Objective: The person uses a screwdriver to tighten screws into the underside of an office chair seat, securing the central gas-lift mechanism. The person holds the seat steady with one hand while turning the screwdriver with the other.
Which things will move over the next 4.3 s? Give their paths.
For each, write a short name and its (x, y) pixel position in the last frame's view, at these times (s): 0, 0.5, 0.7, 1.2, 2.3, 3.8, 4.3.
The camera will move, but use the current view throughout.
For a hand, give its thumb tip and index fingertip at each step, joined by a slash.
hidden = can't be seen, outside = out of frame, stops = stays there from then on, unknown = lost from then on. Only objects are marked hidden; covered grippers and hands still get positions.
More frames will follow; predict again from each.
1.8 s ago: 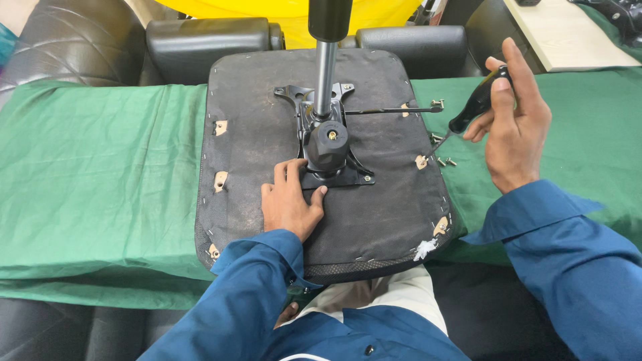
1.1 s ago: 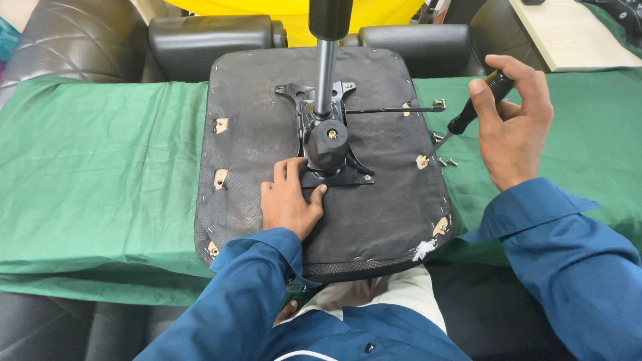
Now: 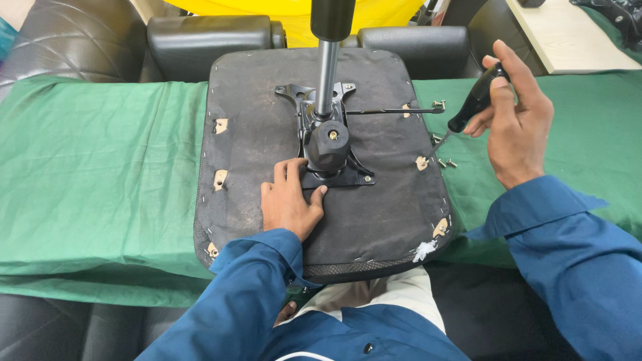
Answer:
right hand: (500, 88)/(500, 56) (496, 87)/(510, 49) (483, 82)/(495, 62) (480, 82)/(492, 63) (488, 87)/(495, 67) (501, 92)/(503, 53) (501, 91)/(495, 58)

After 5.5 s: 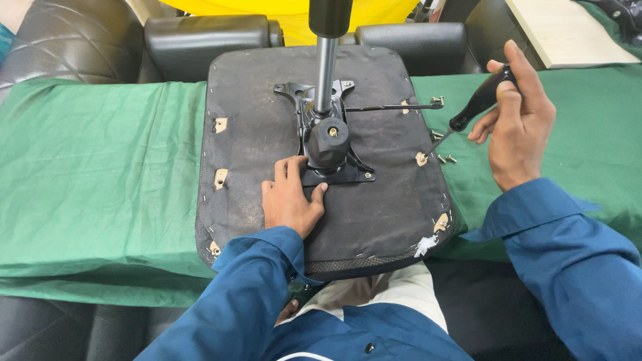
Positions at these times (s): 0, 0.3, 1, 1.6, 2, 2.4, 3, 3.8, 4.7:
right hand: (508, 91)/(510, 52) (485, 81)/(496, 63) (505, 87)/(501, 64) (508, 88)/(512, 56) (479, 86)/(492, 66) (500, 82)/(498, 54) (497, 77)/(491, 56) (507, 89)/(510, 55) (482, 85)/(492, 73)

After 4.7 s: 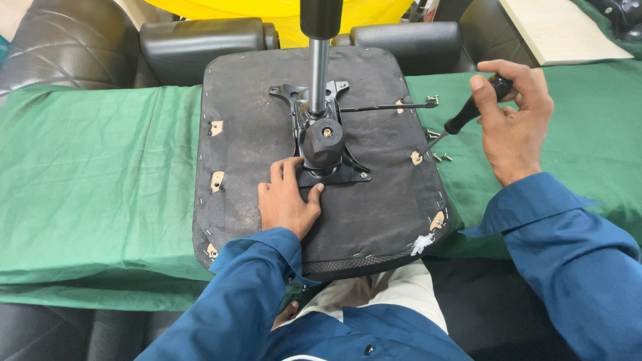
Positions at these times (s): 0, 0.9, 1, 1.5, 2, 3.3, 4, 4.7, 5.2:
right hand: (472, 80)/(482, 69) (492, 76)/(483, 48) (494, 78)/(491, 47) (495, 89)/(495, 49) (484, 82)/(480, 54) (487, 81)/(492, 45) (473, 79)/(479, 47) (455, 78)/(466, 64) (458, 73)/(466, 58)

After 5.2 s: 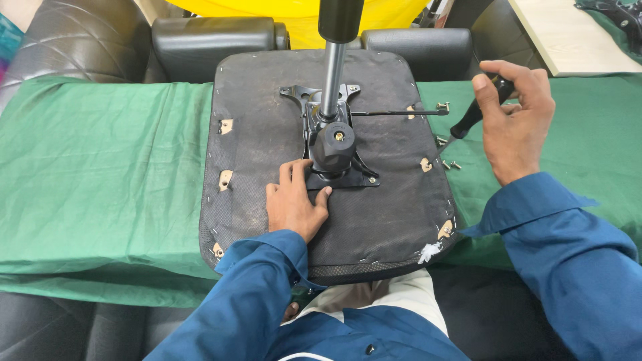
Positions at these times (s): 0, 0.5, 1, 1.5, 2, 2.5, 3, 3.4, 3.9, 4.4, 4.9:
right hand: (476, 81)/(484, 66) (477, 88)/(488, 70) (484, 88)/(496, 68) (480, 92)/(489, 74) (485, 91)/(495, 73) (482, 94)/(490, 76) (482, 88)/(491, 67) (475, 91)/(487, 72) (473, 91)/(485, 71) (476, 98)/(487, 78) (488, 94)/(498, 69)

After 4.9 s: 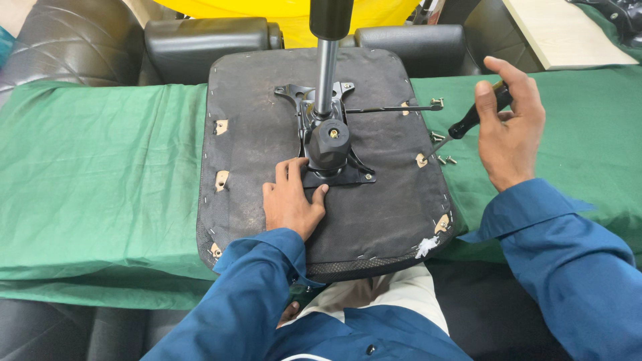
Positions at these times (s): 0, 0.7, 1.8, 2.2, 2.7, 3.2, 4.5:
right hand: (479, 88)/(488, 63) (497, 92)/(500, 55) (489, 85)/(491, 61) (466, 87)/(481, 71) (491, 90)/(503, 57) (496, 93)/(508, 59) (463, 93)/(474, 72)

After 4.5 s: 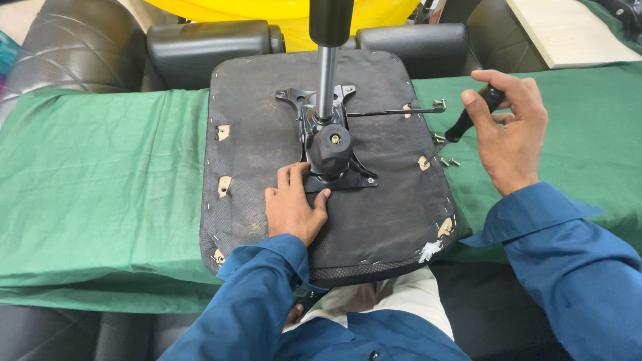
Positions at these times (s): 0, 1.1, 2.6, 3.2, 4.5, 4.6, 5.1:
black-handled screwdriver: (462, 124) (465, 124) (463, 125) (467, 127) (487, 169) (480, 170) (470, 172)
right hand: (464, 98)/(475, 76) (481, 97)/(489, 70) (477, 105)/(489, 71) (471, 104)/(486, 79) (484, 183)/(500, 185) (477, 191)/(491, 191) (467, 169)/(473, 166)

